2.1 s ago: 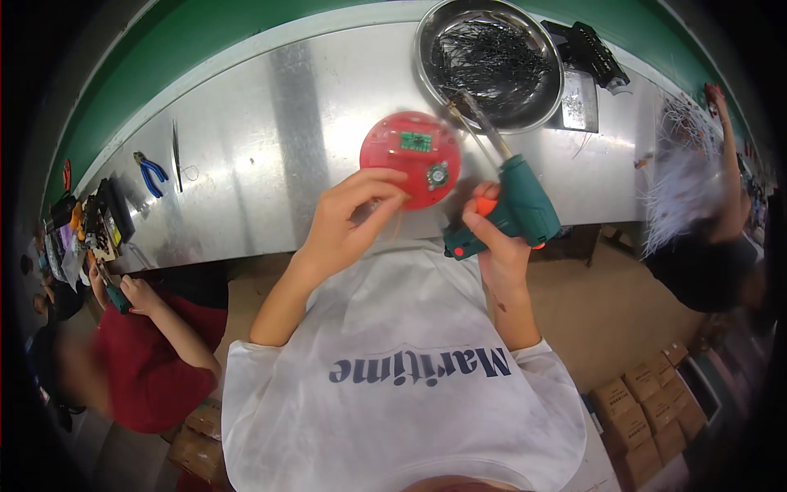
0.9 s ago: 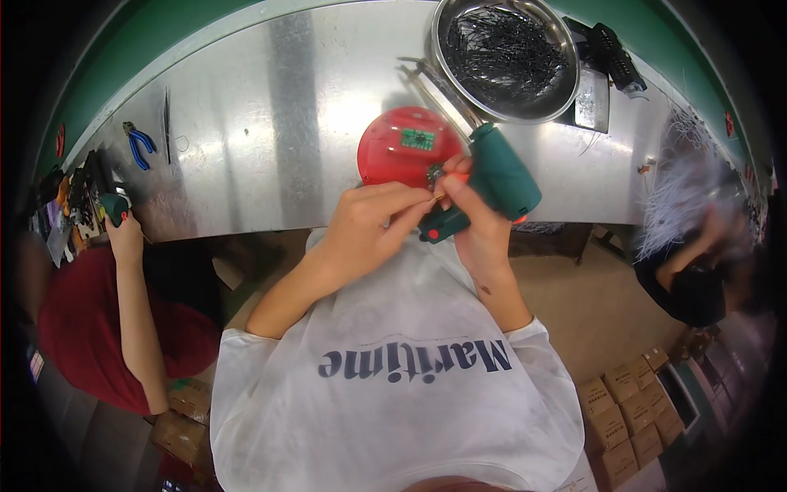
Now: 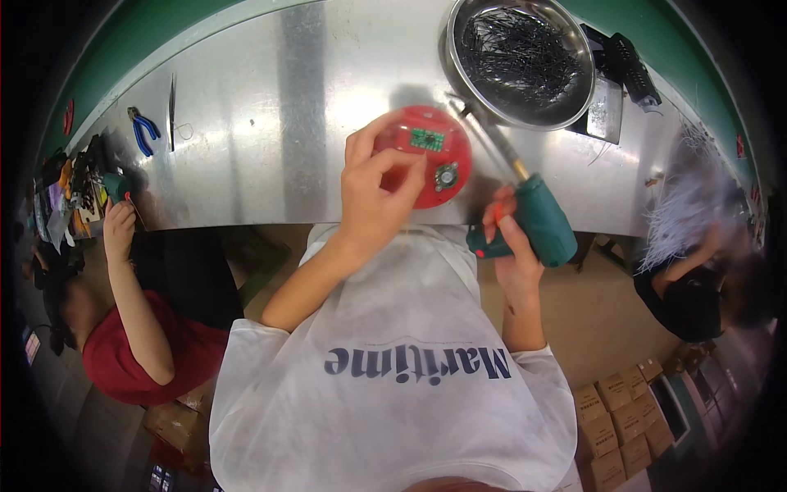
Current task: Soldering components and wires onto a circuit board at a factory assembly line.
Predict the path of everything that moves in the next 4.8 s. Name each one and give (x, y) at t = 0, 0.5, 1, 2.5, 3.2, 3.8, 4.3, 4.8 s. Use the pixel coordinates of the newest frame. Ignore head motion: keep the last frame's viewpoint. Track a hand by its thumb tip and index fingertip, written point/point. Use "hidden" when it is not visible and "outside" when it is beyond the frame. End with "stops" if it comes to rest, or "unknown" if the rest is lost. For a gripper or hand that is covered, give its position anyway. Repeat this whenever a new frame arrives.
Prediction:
green soldering gun: (534, 209) (528, 231) (528, 229) (566, 216) (570, 216) (573, 217) (584, 218) (577, 230)
red disc with circuit board: (419, 156) (421, 155) (420, 153) (428, 155) (420, 156) outside stops
red disc with circuit board: hidden hidden hidden (81, 89) (81, 89) (81, 89) (81, 89) (101, 82)
left hand: (419, 166)/(419, 157) (420, 161)/(420, 157) (422, 159)/(420, 156) (430, 159)/(424, 158) (442, 163)/(419, 119) outside (111, 85)/(100, 95) (99, 86)/(92, 89)
right hand: (504, 216)/(507, 199) (498, 244)/(503, 226) (495, 243)/(500, 230) (550, 229)/(540, 213) unknown

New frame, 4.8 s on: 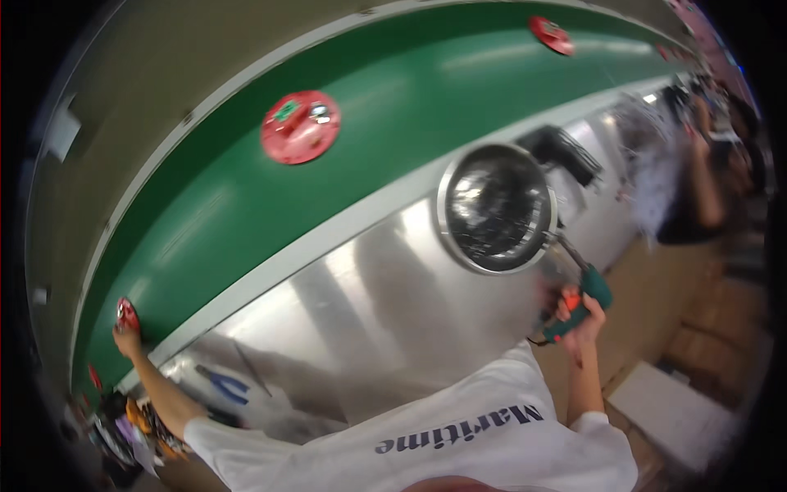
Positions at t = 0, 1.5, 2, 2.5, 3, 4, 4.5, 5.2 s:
green soldering gun: (590, 285) (603, 271) (598, 273) (596, 277) (595, 277) (535, 318) (549, 309) (522, 313)
red disc with circuit board: (128, 316) (467, 333) stops
short black wire: hidden hidden hidden hidden (502, 211) (503, 358) hidden hidden
left hand: (125, 317)/(118, 319) (398, 367)/(381, 353) (507, 244)/(506, 238) (488, 220)/(486, 214) (500, 216)/(497, 212) (502, 363)/(501, 359) (461, 352)/(456, 348) (485, 358)/(486, 351)
right hand: (587, 296)/(572, 293) (605, 273)/(594, 270) (596, 281)/(584, 278) (592, 286)/(580, 282) (590, 285)/(579, 282) (509, 353)/(509, 330) (520, 341)/(526, 320) (499, 349)/(498, 325)

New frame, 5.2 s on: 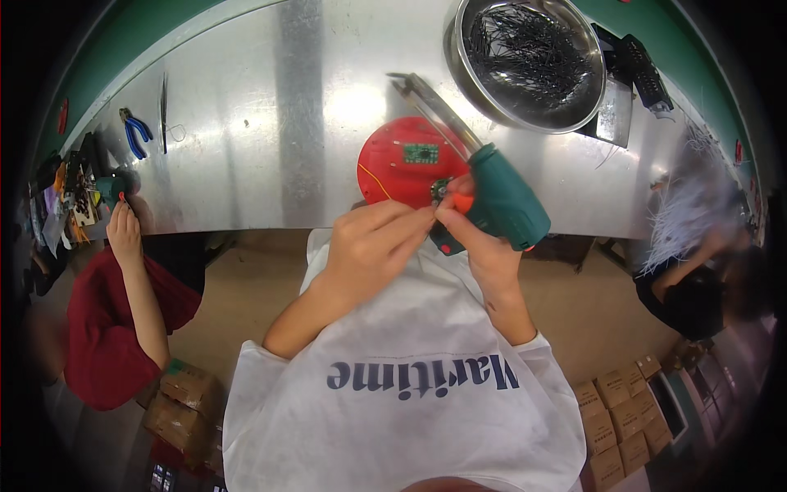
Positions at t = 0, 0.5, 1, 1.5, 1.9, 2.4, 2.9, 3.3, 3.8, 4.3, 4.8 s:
green soldering gun: (498, 187) (502, 186) (501, 179) (538, 219) (538, 246) (535, 245) (535, 244) (558, 237) (567, 233) (568, 228) (577, 227)
red disc with circuit board: (412, 166) (412, 166) (412, 166) (418, 168) (419, 168) (420, 169) (420, 170) (420, 170) (418, 173) (413, 168) outside
left hand: (419, 220)/(426, 209) (427, 229)/(429, 215) (431, 228)/(434, 219) (417, 183)/(417, 177) (421, 178)/(416, 176) (421, 176)/(418, 176) (420, 176)/(417, 175) (417, 175)/(414, 175) (414, 178)/(410, 177) (423, 176)/(410, 147) outside
right hand: (443, 216)/(459, 184) (447, 216)/(463, 183) (449, 208)/(462, 185) (503, 234)/(501, 211) (504, 260)/(511, 250) (502, 257)/(508, 243) (501, 261)/(508, 242) (534, 252)/(529, 230) (547, 246)/(540, 223) (546, 242)/(539, 219) (559, 232)/(550, 223)

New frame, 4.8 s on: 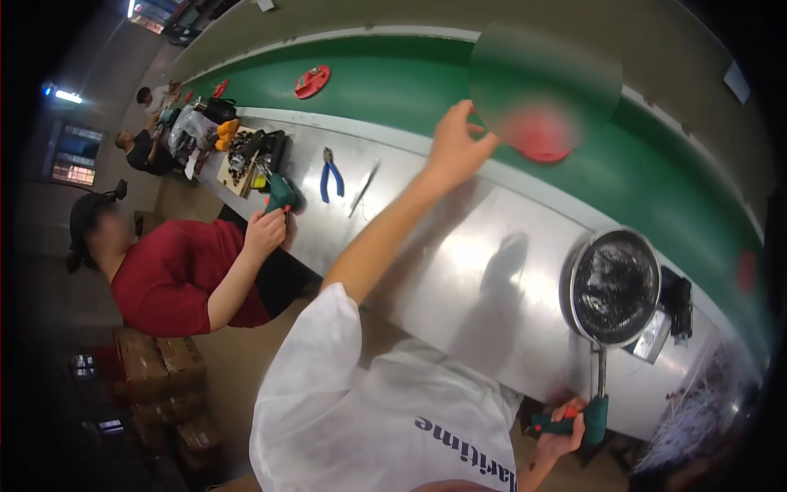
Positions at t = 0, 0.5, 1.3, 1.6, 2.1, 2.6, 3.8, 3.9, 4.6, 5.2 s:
green soldering gun: (595, 415) (596, 429) (596, 417) (597, 418) (596, 417) (592, 410) (575, 381) (574, 379) (567, 371) (566, 368)
red disc with circuit board: (312, 81) (325, 84) (524, 325) (526, 334) stops
left hand: (503, 132)/(480, 108) (337, 81)/(334, 84) (486, 349)/(508, 352) (570, 322)/(583, 313) (593, 285)/(596, 282) (561, 354)/(565, 345) (516, 359)/(519, 354) (514, 363)/(518, 358) (507, 377)/(517, 370) (506, 375)/(513, 370)
right hand: (581, 415)/(577, 407) (587, 430)/(580, 423) (583, 421)/(580, 408) (584, 421)/(581, 408) (584, 421)/(580, 406) (574, 407)/(575, 396) (532, 380)/(556, 365) (530, 378)/(554, 364) (524, 375)/(543, 363) (526, 372)/(541, 362)

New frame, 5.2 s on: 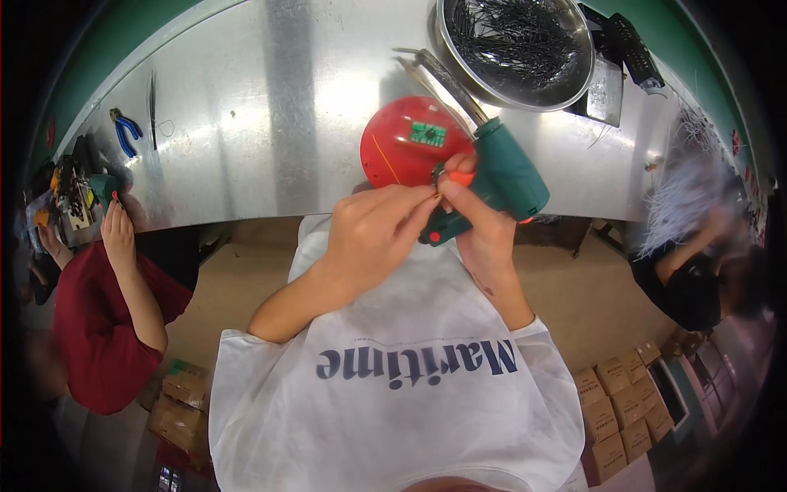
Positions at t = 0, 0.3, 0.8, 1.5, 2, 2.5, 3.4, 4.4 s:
green soldering gun: (503, 161) (504, 165) (533, 232) (526, 233) (534, 233) (555, 213) (562, 211) (580, 208)
red disc with circuit board: (416, 146) (416, 146) (421, 150) (420, 151) (421, 153) (419, 154) outside outside
left hand: (424, 202)/(429, 192) (424, 202)/(429, 190) (420, 158)/(420, 153) (420, 157)/(420, 155) (419, 157)/(418, 155) (419, 159)/(416, 158) outside (81, 91)/(75, 88)
right hand: (448, 187)/(463, 165) (455, 188)/(466, 166) (494, 240)/(502, 219) (494, 246)/(501, 231) (503, 245)/(506, 227) (528, 224)/(524, 203) (543, 217)/(536, 200) (573, 216)/(562, 212)

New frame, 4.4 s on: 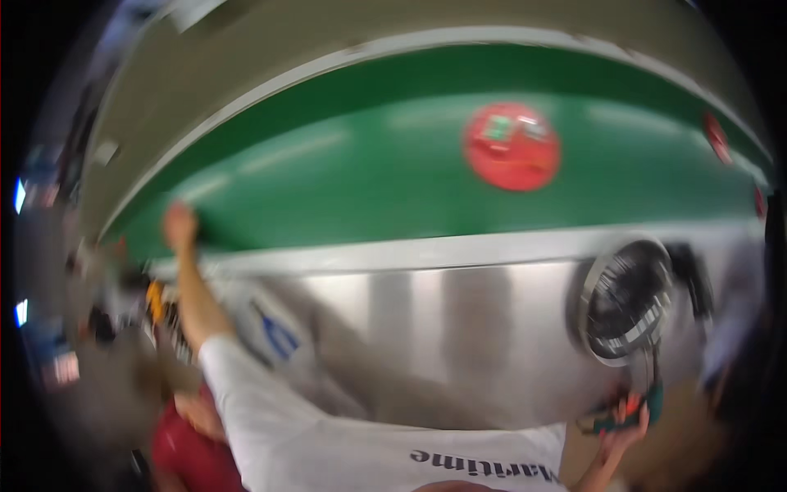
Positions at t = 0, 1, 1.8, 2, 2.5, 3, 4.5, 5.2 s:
green soldering gun: (649, 400) (647, 409) (646, 411) (644, 414) (623, 419) (626, 412) (605, 402) (608, 404)
red disc with circuit board: (180, 221) (549, 385) (554, 397) stops
left hand: (190, 202)/(182, 194) (514, 418)/(535, 410) (602, 340)/(607, 336) (589, 399)/(589, 393) (560, 447)/(561, 444) (552, 417)/(554, 412) (550, 427)/(557, 422) (549, 423)/(555, 420)
right hand: (643, 407)/(636, 404) (638, 416)/(630, 408) (637, 419)/(629, 409) (631, 421)/(625, 411) (585, 433)/(601, 415) (586, 429)/(604, 411) (572, 420)/(583, 403) (579, 417)/(586, 403)

